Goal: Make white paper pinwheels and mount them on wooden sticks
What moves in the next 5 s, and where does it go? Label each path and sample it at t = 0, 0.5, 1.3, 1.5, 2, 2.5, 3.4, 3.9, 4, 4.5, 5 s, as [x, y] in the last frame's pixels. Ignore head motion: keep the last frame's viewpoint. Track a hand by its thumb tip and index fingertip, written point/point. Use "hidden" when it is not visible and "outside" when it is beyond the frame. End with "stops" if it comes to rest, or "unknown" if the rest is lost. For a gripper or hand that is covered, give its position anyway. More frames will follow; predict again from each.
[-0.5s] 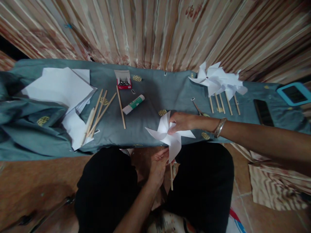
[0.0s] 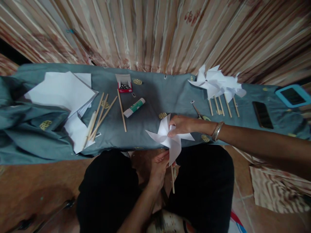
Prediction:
white paper pinwheel on a stick: [168, 137] [169, 136] [178, 91] [176, 76] [177, 85] [174, 82] [172, 80] [173, 81] [173, 81] [179, 86] [179, 88]
left hand: [176, 154]/[175, 151] [177, 164]/[174, 162] [185, 126]/[177, 125] [182, 110]/[174, 111] [181, 111]/[176, 114] [178, 108]/[174, 109] [177, 108]/[172, 107] [178, 110]/[173, 108] [178, 110]/[174, 108] [181, 117]/[177, 115] [181, 117]/[176, 115]
right hand: [169, 136]/[172, 134] [169, 136]/[176, 134] [218, 83]/[200, 91] [210, 83]/[197, 89] [200, 90]/[198, 90] [192, 93]/[190, 98] [184, 99]/[183, 105] [179, 102]/[178, 108] [177, 103]/[178, 109] [210, 84]/[204, 90] [199, 89]/[199, 91]

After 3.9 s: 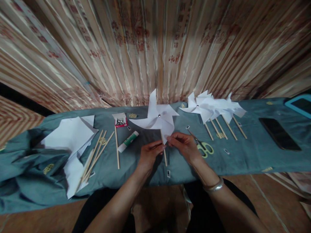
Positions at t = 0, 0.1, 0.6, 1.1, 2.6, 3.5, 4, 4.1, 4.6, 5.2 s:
white paper pinwheel on a stick: [159, 118] [160, 118] [167, 121] [167, 122] [161, 119] [161, 119] [162, 119] [162, 119] [166, 121] [168, 122]
left hand: [168, 145]/[165, 141] [168, 146]/[165, 141] [172, 153]/[169, 148] [171, 153]/[169, 149] [168, 147]/[165, 143] [168, 148]/[166, 143] [169, 148]/[167, 144] [169, 149]/[167, 144] [171, 151]/[169, 148] [172, 152]/[169, 149]
right hand: [166, 138]/[169, 142] [164, 140]/[168, 144] [195, 116]/[193, 121] [187, 121]/[188, 121] [178, 132]/[179, 135] [171, 138]/[171, 142] [166, 142]/[168, 144] [165, 143]/[167, 145] [198, 119]/[197, 122] [191, 122]/[192, 124]

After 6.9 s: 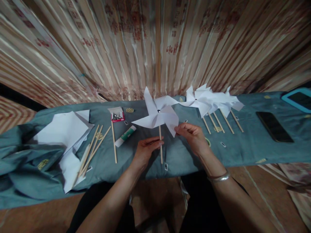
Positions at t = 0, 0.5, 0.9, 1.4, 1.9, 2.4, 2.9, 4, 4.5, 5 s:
white paper pinwheel on a stick: [158, 113] [158, 113] [159, 113] [159, 113] [164, 115] [166, 116] [162, 114] stops
right hand: [174, 129]/[177, 134] [169, 133]/[171, 137] [166, 134]/[169, 138] [164, 135]/[165, 139] [189, 116]/[189, 117] [186, 117]/[187, 119] [181, 122]/[182, 126] [173, 129]/[178, 136] [169, 133]/[174, 138] [166, 135]/[170, 141]

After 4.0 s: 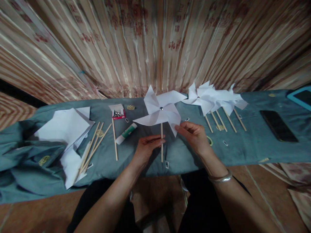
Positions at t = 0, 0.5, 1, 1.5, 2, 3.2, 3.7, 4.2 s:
right hand: [175, 127]/[179, 134] [171, 130]/[175, 136] [168, 132]/[172, 139] [164, 134]/[168, 140] [190, 117]/[189, 126] [185, 120]/[186, 124] [181, 124]/[183, 130] [174, 128]/[175, 133]

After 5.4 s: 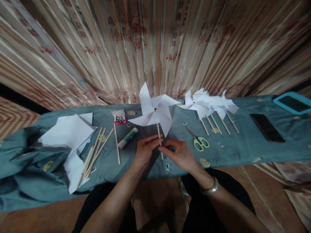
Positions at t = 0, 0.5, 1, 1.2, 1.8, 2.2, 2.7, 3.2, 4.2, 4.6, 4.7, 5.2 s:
white paper pinwheel on a stick: [155, 111] [169, 104] [195, 97] [193, 101] [192, 102] stops
square white paper sheet: [67, 133] [67, 133] [67, 133] [67, 133] [67, 133] [67, 133] [67, 133] [70, 135] [85, 116] [156, 121] [162, 126] [160, 131]
green and white glue stick: [128, 138] [128, 138] [128, 138] [128, 138] [128, 138] [128, 138] [128, 138] [128, 138] [128, 138] [128, 138] [132, 135] [118, 139]
wooden stick: [117, 144] [117, 144] [117, 144] [117, 144] [117, 144] [117, 144] [117, 144] [117, 144] [117, 144] [117, 144] [117, 144] [108, 134]
wooden stick: [100, 151] [100, 151] [100, 151] [100, 151] [100, 151] [100, 151] [100, 151] [100, 151] [100, 151] [100, 151] [100, 151] [104, 138]
left hand: [164, 140]/[161, 136] [162, 141]/[159, 134] [158, 141]/[157, 135] [159, 140]/[158, 135] [159, 142]/[158, 136] [159, 154]/[159, 152] unknown
right hand: [160, 148]/[161, 150] [169, 137]/[170, 143] [199, 124]/[201, 128] [198, 125]/[200, 129] [198, 125]/[203, 128] [157, 150]/[157, 153] unknown

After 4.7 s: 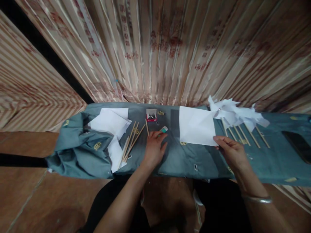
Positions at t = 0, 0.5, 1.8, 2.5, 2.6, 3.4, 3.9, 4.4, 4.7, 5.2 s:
square white paper sheet: [197, 126] [195, 130] [191, 152] [189, 150] [187, 150] [183, 150] stops
green and white glue stick: [162, 131] [148, 133] [147, 138] stops
wooden stick: [148, 130] [144, 127] [141, 137] stops
wooden stick: [135, 142] [140, 130] [135, 142] stops
left hand: [166, 143]/[169, 136] [149, 140]/[152, 136] [183, 166]/[188, 162] [188, 173]/[193, 157] [187, 173]/[192, 159] [181, 172]/[181, 164] [183, 169]/[182, 162] [186, 178]/[186, 156] [184, 177]/[185, 157] [171, 177]/[180, 165]
right hand: [212, 138]/[213, 140] [209, 140]/[208, 143] [212, 160]/[204, 149] [197, 148]/[195, 148] [194, 146]/[192, 147] [186, 142]/[186, 143] [185, 142]/[185, 141] [185, 148]/[186, 138] [187, 156]/[190, 141] [202, 143]/[205, 133]

